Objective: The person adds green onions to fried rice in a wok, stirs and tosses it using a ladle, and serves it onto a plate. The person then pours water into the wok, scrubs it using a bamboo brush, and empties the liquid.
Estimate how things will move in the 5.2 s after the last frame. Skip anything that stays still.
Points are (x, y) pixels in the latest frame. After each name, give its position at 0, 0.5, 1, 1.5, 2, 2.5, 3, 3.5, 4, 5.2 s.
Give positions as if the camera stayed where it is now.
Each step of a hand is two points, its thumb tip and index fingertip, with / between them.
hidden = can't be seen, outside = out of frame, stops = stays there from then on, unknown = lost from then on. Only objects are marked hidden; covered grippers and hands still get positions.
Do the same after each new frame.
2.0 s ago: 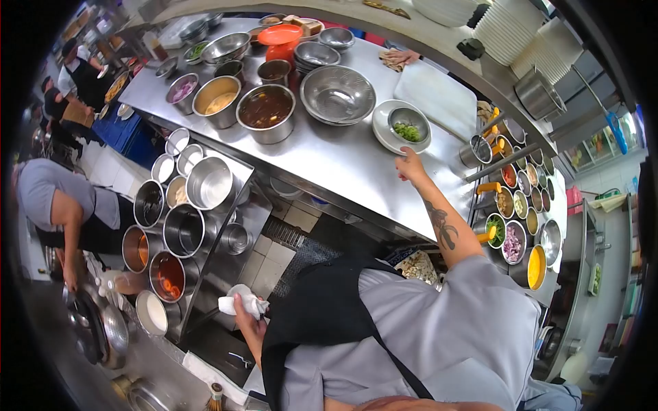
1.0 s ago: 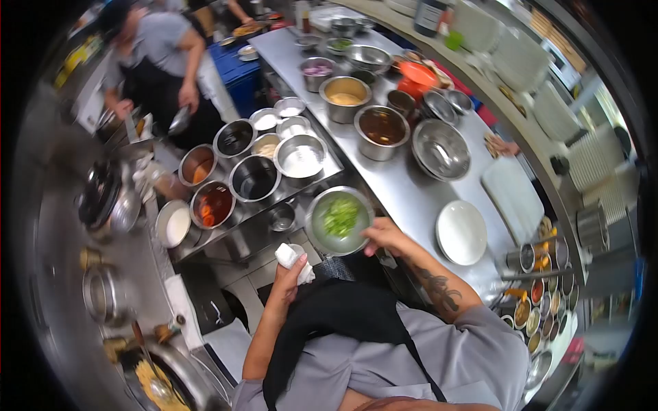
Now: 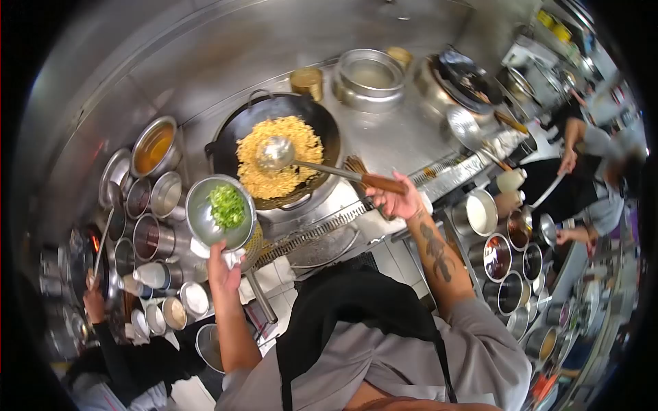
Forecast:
small steel bowl: (220, 213) (192, 168) (213, 115) (226, 132) (384, 155) (500, 366) outside hidden hidden hidden
steel ladle with wooden handle: (324, 170) (307, 154) (328, 166) (320, 165) (351, 201) (351, 201) (351, 201) (351, 201) (326, 184) (288, 166)
white folded cloth: (218, 253) (188, 210) (196, 137) (203, 148) (332, 174) (478, 319) (473, 347) (409, 303) (300, 255) (283, 212)
chopped green onions: (226, 207) (200, 165) (223, 126) (282, 166) stops
left hand: (221, 239)/(222, 234) (195, 197)/(195, 193) (213, 137)/(188, 131) (217, 149)/(198, 143) (356, 175)/(351, 162) (482, 326)/(482, 320) (480, 351)/(474, 348) (418, 299)/(416, 295) (284, 243)/(305, 242) (285, 199)/(286, 201)
right hand: (395, 172)/(369, 177) (360, 200)/(350, 177) (355, 192)/(347, 194) (347, 209)/(343, 199) (412, 189)/(407, 178) (485, 378)/(482, 378) outside (475, 308)/(477, 308) (362, 224)/(361, 207) (322, 186)/(326, 188)

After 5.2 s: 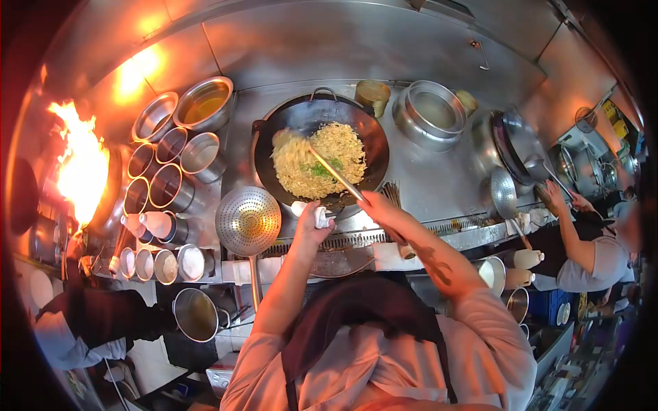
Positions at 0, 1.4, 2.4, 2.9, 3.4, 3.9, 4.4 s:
steel ladle with wooden handle: (334, 173) (395, 192) (347, 163) (371, 195) (373, 179) (376, 195) (392, 164)
black wok: (321, 150) (336, 164) (319, 151) (325, 185) (328, 180) (325, 169) (321, 152)
white folded cloth: (313, 214) (341, 235) (315, 212) (329, 248) (329, 265) (320, 224) (316, 212)
yellow fried rice: (319, 160) (342, 173) (317, 158) (330, 182) (327, 152) (327, 175) (315, 165)
left hand: (319, 202)/(319, 204) (362, 240)/(358, 235) (324, 202)/(325, 202) (337, 234)/(343, 234) (335, 254)/(339, 259) (324, 212)/(329, 216) (325, 205)/(326, 205)
right hand: (359, 204)/(362, 207) (445, 219)/(437, 204) (369, 192)/(370, 187) (412, 225)/(412, 214) (412, 215)/(411, 201) (423, 221)/(415, 205) (428, 191)/(427, 184)

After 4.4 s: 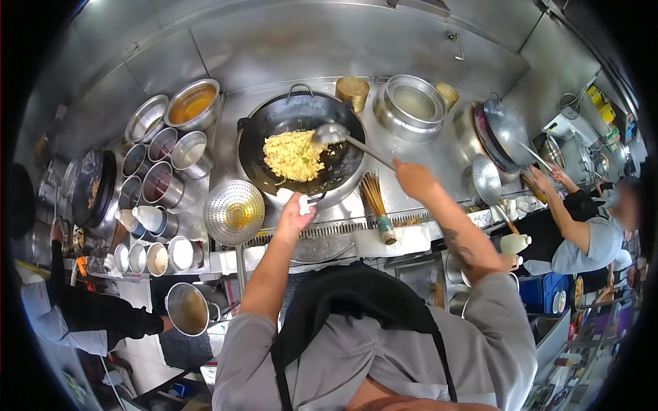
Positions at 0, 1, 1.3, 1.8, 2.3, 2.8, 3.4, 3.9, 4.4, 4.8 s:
steel ladle with wooden handle: (365, 149) (344, 175) (347, 167) (347, 160) (347, 168) (363, 177) (323, 148) (344, 174) (348, 162) (356, 204)
black wok: (301, 145) (312, 177) (311, 163) (311, 172) (309, 159) (303, 148) (301, 145) (306, 177) (309, 170) (308, 175)
white folded cloth: (295, 199) (311, 254) (310, 232) (308, 247) (303, 230) (295, 199) (293, 200) (303, 233) (305, 242) (301, 226)
yellow fried rice: (294, 155) (311, 155) (310, 163) (305, 162) (305, 141) (300, 156) (298, 155) (308, 166) (308, 140) (304, 169)
left hand: (304, 192)/(305, 192) (313, 233)/(319, 236) (314, 224)/(318, 226) (313, 234)/(317, 236) (313, 227)/(316, 228) (302, 191)/(304, 192) (303, 189)/(304, 190) (308, 218)/(313, 220) (313, 239)/(316, 242) (308, 211)/(311, 214)
right hand: (401, 173)/(400, 167) (390, 200)/(385, 190) (383, 196)/(380, 184) (400, 196)/(397, 185) (390, 200)/(388, 190) (411, 214)/(408, 201) (339, 174)/(343, 171) (389, 206)/(390, 197) (389, 194)/(387, 182) (417, 225)/(411, 216)

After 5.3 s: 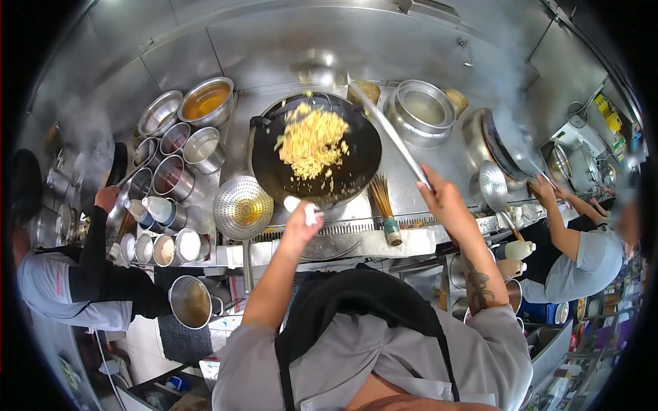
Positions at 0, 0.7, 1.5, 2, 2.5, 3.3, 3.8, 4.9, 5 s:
steel ladle with wooden handle: (382, 123) (353, 135) (351, 180) (358, 164) (356, 190) (331, 158) (353, 173) (359, 165) (366, 160)
black wok: (316, 152) (309, 144) (313, 173) (318, 174) (315, 167) (310, 144) (315, 172) (317, 167) (318, 174)
white folded cloth: (302, 209) (301, 196) (310, 225) (314, 245) (305, 210) (303, 197) (311, 225) (309, 240) (310, 250)
yellow fried rice: (311, 140) (306, 150) (318, 168) (319, 134) (309, 166) (307, 152) (319, 170) (312, 141) (312, 137)
left hand: (307, 201)/(310, 203) (312, 189)/(311, 189) (316, 214)/(320, 217) (322, 236)/(325, 237) (309, 202)/(314, 202) (313, 188)/(314, 188) (314, 212)/(320, 215) (319, 235)/(320, 237) (321, 240)/(323, 243)
right hand: (422, 187)/(425, 168) (375, 171)/(373, 165) (398, 211)/(395, 200) (398, 200)/(395, 189) (405, 217)/(401, 211) (349, 183)/(348, 186) (397, 206)/(396, 199) (399, 199)/(400, 192) (408, 202)/(409, 193)

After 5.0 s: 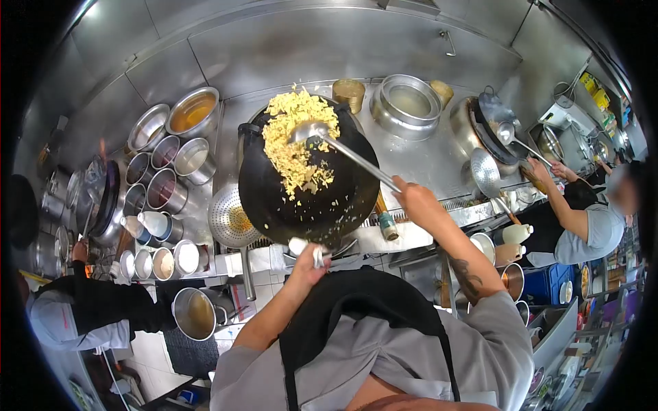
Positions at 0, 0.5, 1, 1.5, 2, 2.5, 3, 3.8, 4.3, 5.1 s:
steel ladle with wooden handle: (355, 157) (334, 132) (319, 161) (309, 157) (337, 174) (347, 161) (345, 173) (315, 161) (339, 177) (348, 192)
black wok: (308, 175) (298, 147) (297, 146) (296, 144) (304, 165) (310, 177) (306, 159) (299, 146) (305, 165) (308, 171)
white folded cloth: (307, 251) (293, 199) (294, 199) (294, 199) (299, 213) (308, 255) (301, 218) (294, 200) (302, 212) (301, 221)
yellow fried rice: (299, 139) (295, 154) (291, 154) (293, 154) (306, 170) (305, 134) (302, 159) (295, 157) (312, 167) (309, 164)
left hand: (317, 240)/(319, 243) (302, 190)/(304, 189) (303, 190)/(302, 192) (303, 190)/(304, 191) (301, 202)/(306, 203) (313, 237)/(317, 242) (305, 211)/(310, 214) (303, 190)/(303, 192) (304, 199)/(310, 202) (308, 208)/(312, 209)
right hand: (400, 195)/(401, 186) (366, 168)/(350, 171) (347, 186)/(350, 193) (332, 180)/(334, 178) (388, 205)/(387, 196) (391, 189)/(393, 182) (386, 201)/(385, 193) (341, 190)/(344, 190) (389, 205)/(387, 194) (402, 215)/(394, 205)

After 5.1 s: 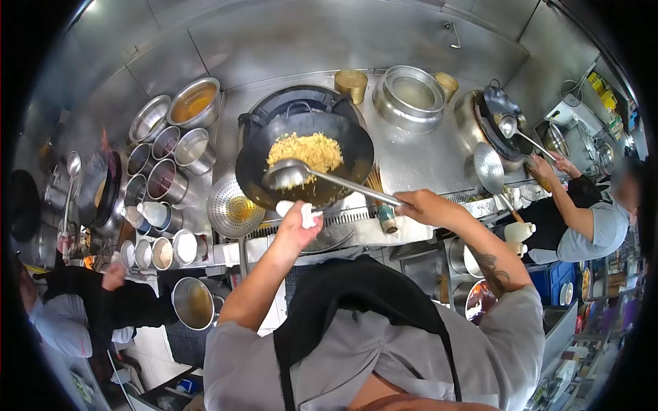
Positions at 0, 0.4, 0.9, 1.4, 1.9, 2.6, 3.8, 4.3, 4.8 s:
steel ladle with wooden handle: (344, 183) (343, 154) (345, 158) (355, 187) (364, 156) (363, 208) (364, 219) (441, 264) outside
black wok: (305, 161) (310, 166) (306, 151) (303, 160) (306, 160) (311, 165) (310, 162) (397, 176) (411, 255)
white folded cloth: (298, 212) (303, 240) (300, 220) (289, 208) (288, 218) (294, 233) (285, 221) (325, 244) (139, 243)
yellow fried rice: (305, 154) (303, 124) (303, 138) (299, 160) (298, 156) (319, 177) (316, 178) (406, 194) (406, 341)
left hand: (305, 198)/(309, 199) (309, 230)/(312, 235) (304, 213)/(307, 217) (296, 194)/(300, 199) (296, 210)/(297, 212) (304, 226)/(304, 228) (296, 218)/(295, 220) (336, 244)/(339, 245) (154, 256)/(172, 269)
right hand: (400, 207)/(392, 197) (390, 190)/(392, 181) (388, 187)/(386, 178) (410, 207)/(407, 200) (387, 206)/(386, 184) (377, 221)/(368, 225) (366, 221)/(360, 224) (440, 270)/(430, 261) outside

